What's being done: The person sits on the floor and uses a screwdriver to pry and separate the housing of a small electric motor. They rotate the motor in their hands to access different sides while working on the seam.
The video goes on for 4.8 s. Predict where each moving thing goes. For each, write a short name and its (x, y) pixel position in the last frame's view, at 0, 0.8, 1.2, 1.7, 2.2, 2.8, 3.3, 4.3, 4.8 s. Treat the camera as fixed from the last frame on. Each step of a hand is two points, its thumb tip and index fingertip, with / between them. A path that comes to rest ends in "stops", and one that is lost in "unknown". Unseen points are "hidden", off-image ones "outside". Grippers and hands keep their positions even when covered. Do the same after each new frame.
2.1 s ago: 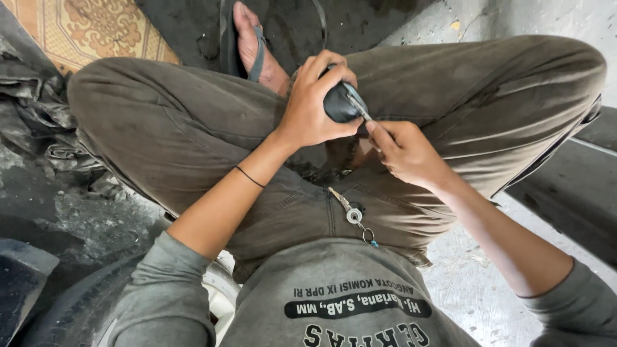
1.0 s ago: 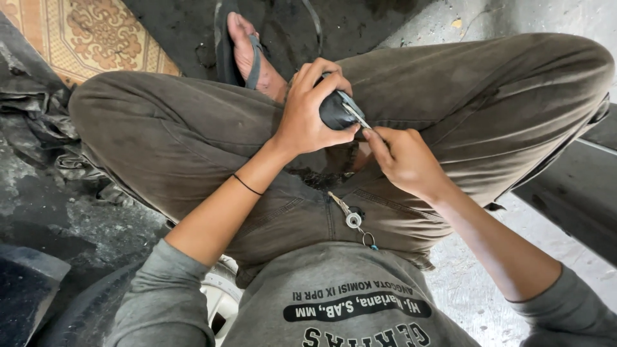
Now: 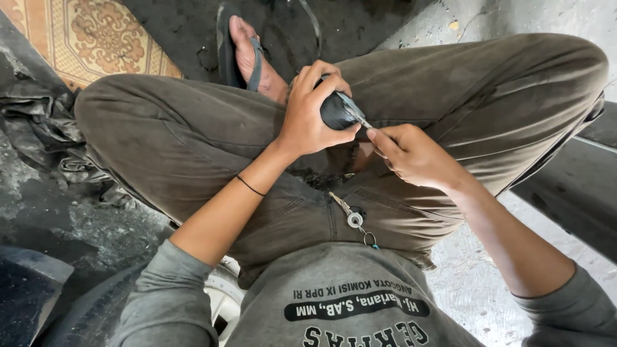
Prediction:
dark gray round electric motor: (337, 110) (338, 108) (337, 108) (336, 106) (337, 113) (333, 107) (328, 110) stops
yellow-handled flathead screwdriver: (369, 126) (367, 127) (367, 129) (406, 112) (420, 100) (372, 122) (372, 118) stops
left hand: (360, 123)/(347, 96) (357, 120)/(346, 96) (356, 121)/(346, 97) (354, 118)/(341, 93) (344, 138)/(343, 92) (354, 131)/(325, 85) (351, 135)/(325, 88) (357, 132)/(313, 97) (353, 136)/(313, 97)
right hand: (368, 132)/(384, 163) (366, 135)/(378, 152) (366, 135)/(380, 148) (404, 119)/(416, 148) (418, 104)/(416, 137) (377, 126)/(388, 153) (376, 122)/(397, 150) (371, 126)/(383, 141) (367, 120)/(385, 149)

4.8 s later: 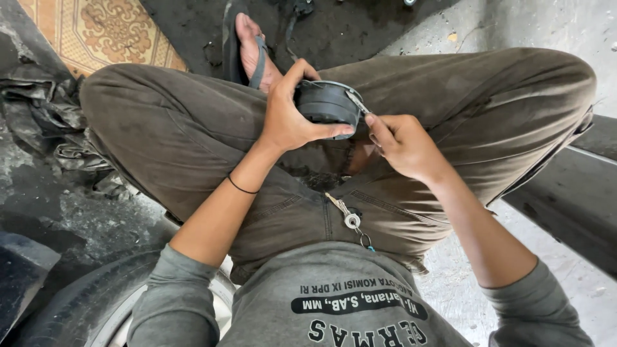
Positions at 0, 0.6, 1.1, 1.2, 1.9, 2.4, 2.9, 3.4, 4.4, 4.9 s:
dark gray round electric motor: (326, 105) (324, 105) (321, 97) (318, 93) (304, 120) (304, 121) (303, 130) (333, 122) (315, 90) (276, 67)
yellow-handled flathead screwdriver: (368, 114) (368, 114) (411, 106) (412, 110) (359, 158) (362, 157) (368, 176) (378, 121) (342, 71) (324, 119)
left hand: (354, 129)/(316, 90) (353, 127)/(314, 91) (339, 110)/(303, 77) (329, 106)/(301, 74) (271, 126)/(309, 81) (271, 120)/(303, 79) (288, 154)/(307, 93) (365, 157)/(315, 112) (302, 68)/(318, 58) (248, 56)/(250, 44)
right hand: (367, 117)/(383, 146) (368, 121)/(380, 142) (413, 109)/(405, 147) (415, 116)/(400, 155) (362, 163)/(365, 198) (367, 160)/(370, 197) (373, 177)/(381, 211) (371, 139)/(359, 122) (310, 135)/(309, 44) (322, 119)/(320, 115)

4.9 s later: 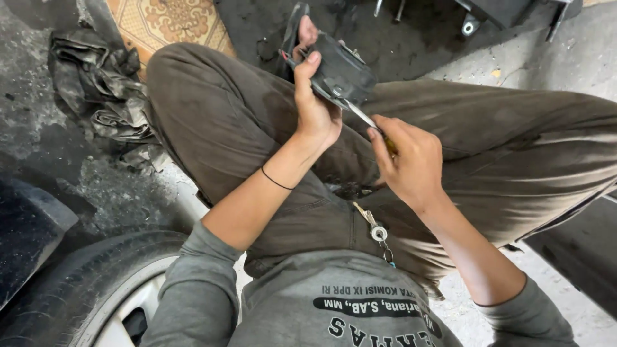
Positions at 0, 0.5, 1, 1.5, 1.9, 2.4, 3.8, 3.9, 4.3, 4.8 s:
yellow-handled flathead screwdriver: (376, 129) (372, 125) (362, 128) (363, 131) (360, 131) (361, 130) (365, 138) stops
left hand: (316, 58)/(318, 47) (316, 60)/(312, 48) (314, 60)/(313, 56) (316, 65)/(318, 58) (316, 66)/(318, 56) (320, 66)/(316, 55) (323, 66)/(332, 51) (325, 66)/(324, 29) (323, 68)/(328, 52) (327, 68)/(333, 53)
right hand: (374, 129)/(371, 125) (371, 129)/(385, 142) (358, 134)/(371, 151) (361, 133)/(374, 148) (358, 134)/(372, 151) (358, 134)/(371, 150) (360, 138)/(375, 163) (358, 136)/(374, 160) stops

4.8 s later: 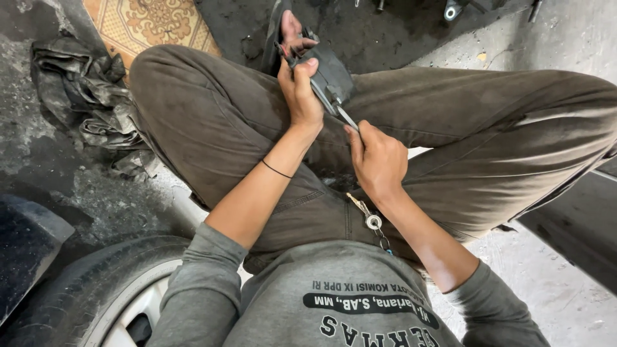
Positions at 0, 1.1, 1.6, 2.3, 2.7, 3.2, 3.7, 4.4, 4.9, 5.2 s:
left hand: (312, 64)/(317, 48) (317, 63)/(322, 51) (314, 63)/(320, 49) (310, 62)/(315, 49) (310, 61)/(316, 48) (311, 62)/(288, 17) stops
right hand: (350, 127)/(370, 149) (350, 131)/(365, 153) (348, 132)/(362, 155) (346, 129)/(361, 151) (345, 131)/(358, 155) (344, 133)/(356, 158) (343, 135)/(362, 161) (347, 135)/(361, 158) (345, 136)/(354, 159) (344, 137)/(362, 162)

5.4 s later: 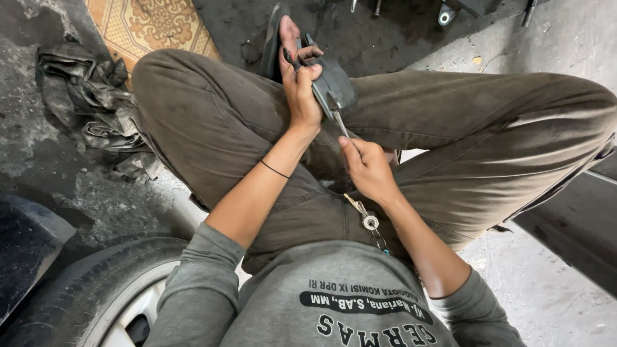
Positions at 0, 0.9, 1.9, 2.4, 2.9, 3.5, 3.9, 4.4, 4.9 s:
left hand: (313, 66)/(288, 23) (309, 67)/(290, 24) (313, 68)/(319, 54) (312, 67)/(306, 42) (314, 66)/(287, 22) (316, 64)/(288, 20) (316, 63)/(288, 20) (314, 64)/(286, 21) (318, 70)/(328, 59)
right hand: (342, 138)/(354, 166) (340, 137)/(346, 169) (342, 133)/(347, 139) (343, 133)/(357, 155) (343, 136)/(356, 159) (343, 134)/(357, 156) (345, 133)/(357, 154) (343, 131)/(361, 153) (342, 137)/(357, 161)

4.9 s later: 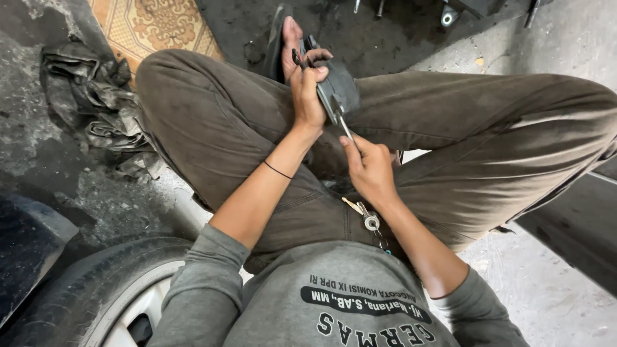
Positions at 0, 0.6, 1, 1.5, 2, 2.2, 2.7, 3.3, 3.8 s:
dark gray round electric motor: (337, 91) (337, 88) (338, 88) (338, 88) (337, 87) (338, 88) (335, 87) (328, 75) (341, 77)
yellow-handled flathead screwdriver: (350, 137) (349, 134) (347, 137) (350, 134) (352, 132) (350, 134) (353, 139) (410, 55) (377, 59)
left hand: (322, 71)/(331, 60) (321, 67)/(331, 58) (322, 68)/(335, 57) (321, 68)/(331, 58) (320, 66)/(290, 21) (321, 69)/(327, 58) (319, 68)/(327, 59) (300, 42)/(288, 15) (322, 41)/(358, 53)
right hand: (345, 138)/(359, 162) (347, 136)/(358, 157) (343, 137)/(349, 157) (346, 136)/(359, 161) (349, 135)/(363, 159) (347, 136)/(361, 161) (350, 142)/(363, 170) (381, 56)/(390, 60) (338, 113)/(352, 39)

